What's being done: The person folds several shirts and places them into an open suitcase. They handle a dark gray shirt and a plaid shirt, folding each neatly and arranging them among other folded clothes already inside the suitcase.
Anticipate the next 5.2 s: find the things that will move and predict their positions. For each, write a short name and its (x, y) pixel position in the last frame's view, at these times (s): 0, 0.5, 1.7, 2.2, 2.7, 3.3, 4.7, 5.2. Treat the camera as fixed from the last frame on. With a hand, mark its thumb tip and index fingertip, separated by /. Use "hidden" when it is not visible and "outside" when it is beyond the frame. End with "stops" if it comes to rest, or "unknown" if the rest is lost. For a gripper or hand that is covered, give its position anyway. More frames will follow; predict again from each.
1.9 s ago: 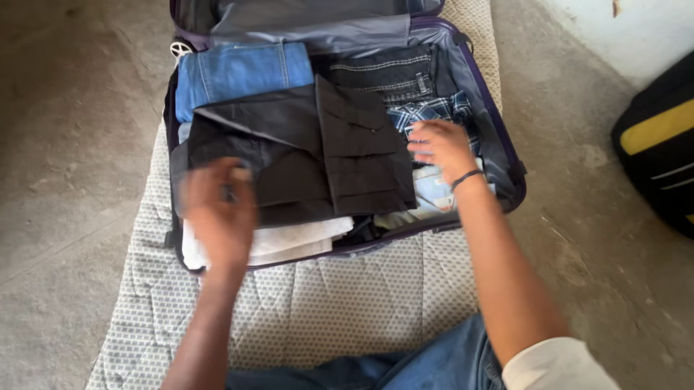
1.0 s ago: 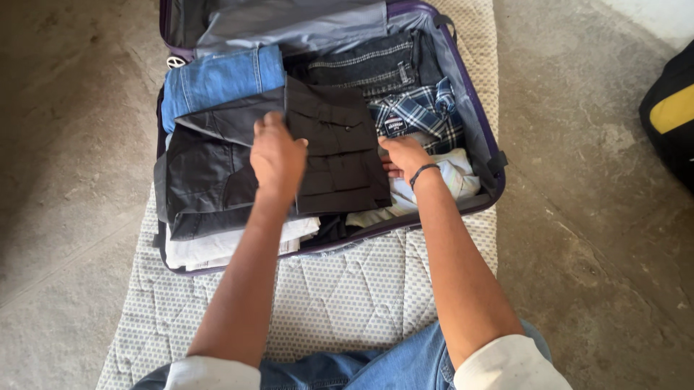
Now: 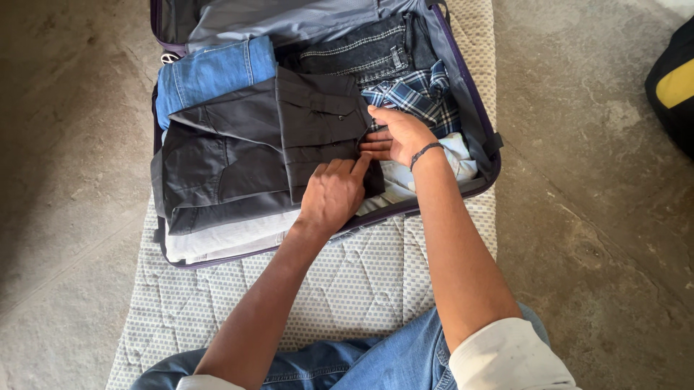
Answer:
dark gray shirt: (267, 148) (267, 147) (277, 136) (323, 128) (321, 135) (309, 139) (334, 136) (343, 123)
left hand: (358, 181)/(363, 156) (353, 158)/(351, 156) (381, 89)/(346, 58) (474, 40)/(463, 30) (443, 47)/(481, 25) (405, 77)/(434, 69) (433, 54)/(453, 51) (437, 70)/(405, 56)
right hand: (371, 107)/(374, 121) (372, 113)/(376, 129) (408, 56)/(358, 61) (516, 7)/(458, 44) (541, 6)/(480, 36) (479, 67)/(486, 60) (442, 74)/(436, 61) (435, 81)/(444, 55)

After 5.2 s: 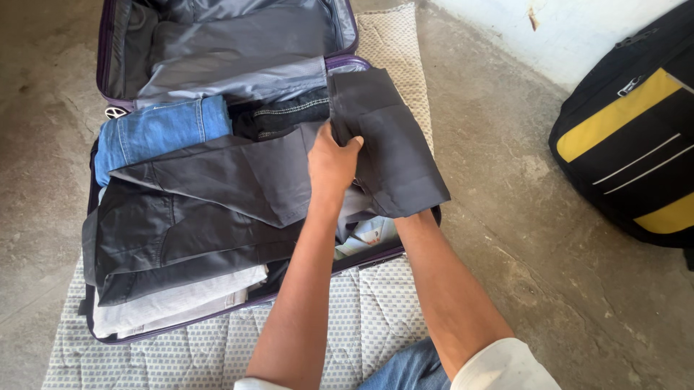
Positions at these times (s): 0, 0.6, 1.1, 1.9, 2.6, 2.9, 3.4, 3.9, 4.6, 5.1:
dark gray shirt: (271, 190) (275, 188) (269, 191) (240, 198) (237, 195) (235, 199) (236, 201) stops
left hand: (361, 139)/(332, 124) (412, 123)/(373, 97) (403, 120)/(375, 108) (287, 162)/(329, 141) (302, 127)/(330, 137) (300, 128)/(309, 148) (326, 131)/(310, 141) (323, 154)/(323, 155) (316, 165)/(315, 155) (309, 162)/(307, 153)
right hand: (359, 149)/(366, 126) (403, 133)/(384, 111) (417, 119)/(374, 114) (358, 135)/(356, 126) (347, 140)/(334, 151) (349, 143)/(336, 151) (351, 145)/(339, 152) (364, 134)/(342, 149) (366, 136)/(337, 148) (360, 136)/(335, 158)

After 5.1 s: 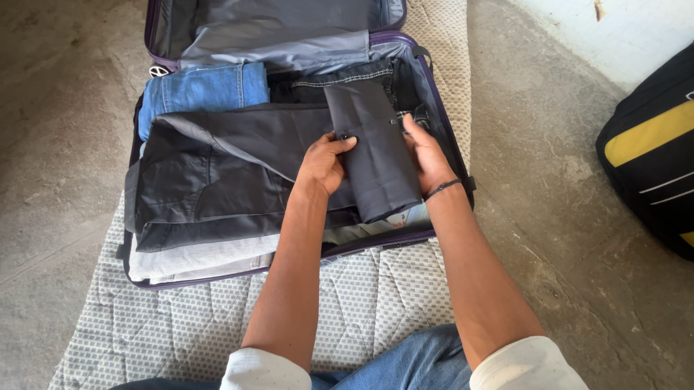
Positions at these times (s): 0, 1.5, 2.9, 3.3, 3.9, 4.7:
left hand: (353, 136)/(350, 127) (385, 145)/(358, 123) (349, 174)/(341, 148) (362, 180)/(335, 157) (364, 200)/(339, 168) (357, 197)/(329, 163)
right hand: (408, 115)/(378, 135) (390, 148)/(379, 133) (379, 177)/(391, 145) (390, 178)/(404, 155) (396, 185)/(408, 168) (404, 180)/(410, 168)

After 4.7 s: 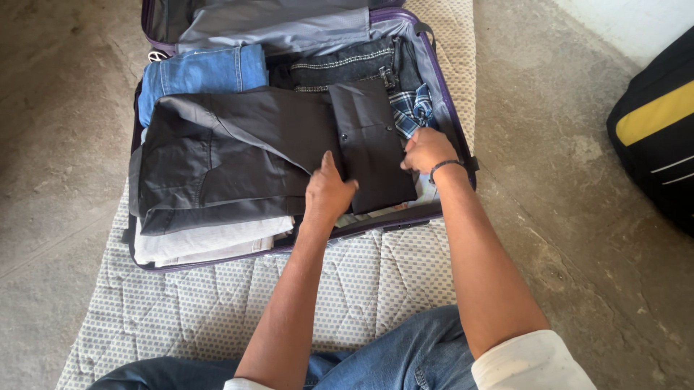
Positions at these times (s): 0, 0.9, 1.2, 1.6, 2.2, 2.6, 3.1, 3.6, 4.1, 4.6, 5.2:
dark gray shirt: (276, 153) (276, 158) (273, 159) (273, 153) (257, 152) (250, 152) stops
left hand: (357, 184)/(327, 150) (358, 128)/(336, 100) (376, 124)/(356, 102) (358, 129)/(352, 116) (326, 101)/(327, 126) (307, 140)/(284, 111) (313, 147)/(280, 117) (306, 147)/(278, 121) (310, 134)/(295, 119) (307, 104)/(286, 83) (295, 201)/(276, 175)
right hand: (405, 165)/(411, 153) (384, 154)/(382, 128) (384, 155)/(381, 127) (383, 147)/(393, 118) (377, 94)/(363, 107) (357, 112)/(345, 127) (351, 131)/(343, 145) (347, 127)/(328, 139) (337, 132)/(328, 139) (334, 143)/(325, 144) (334, 136)/(325, 141)

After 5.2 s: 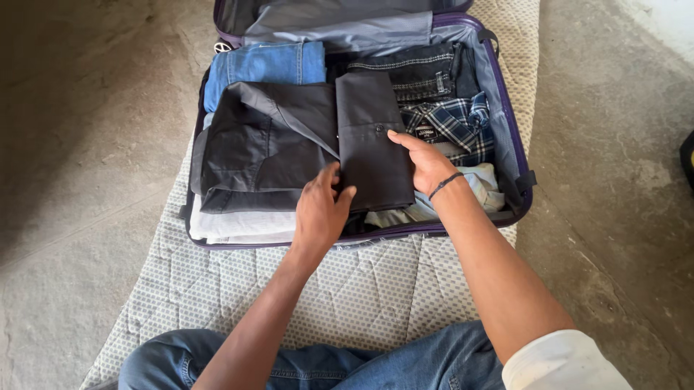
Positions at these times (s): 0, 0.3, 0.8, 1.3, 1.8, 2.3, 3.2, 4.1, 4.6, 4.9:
dark gray shirt: (309, 144) (307, 143) (292, 144) (273, 139) (268, 146) (262, 148) (270, 148) (267, 150) (272, 150) (278, 149)
left hand: (350, 192)/(333, 166) (354, 191)/(331, 159) (369, 115)/(342, 117) (288, 127)/(271, 110) (279, 137)/(265, 120) (310, 135)/(283, 117) (324, 142)/(308, 117) (297, 151)/(271, 126) (278, 132)/(262, 126) (284, 136)/(270, 128)
right hand: (391, 133)/(381, 138) (391, 134)/(380, 139) (399, 102)/(361, 119) (388, 111)/(358, 128) (335, 150)/(323, 147) (344, 137)/(327, 149) (328, 158)/(331, 144) (338, 147)/(330, 141) (341, 145)/(331, 141) (343, 141)/(332, 139)

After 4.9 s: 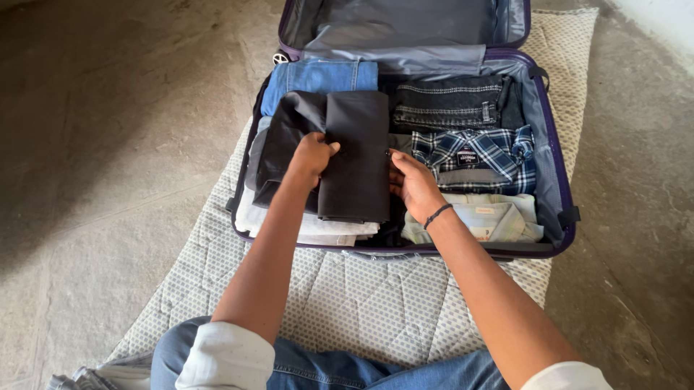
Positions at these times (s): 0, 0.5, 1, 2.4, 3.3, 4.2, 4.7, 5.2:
dark gray shirt: (331, 155) (324, 153) (315, 151) (296, 153) (306, 155) (298, 152) (299, 144) (307, 107)
left hand: (337, 143)/(324, 135) (388, 156)/(363, 142) (328, 134)/(311, 117) (262, 130)/(254, 128) (337, 110)/(329, 95) (304, 167)/(294, 155) (311, 179)/(311, 144) (278, 88)/(267, 54)
right hand: (395, 154)/(384, 151) (430, 143)/(395, 150) (428, 143)/(387, 152) (337, 188)/(330, 186) (305, 226)/(302, 201) (357, 167)/(338, 169) (377, 148)/(339, 158) (354, 155)/(342, 154)

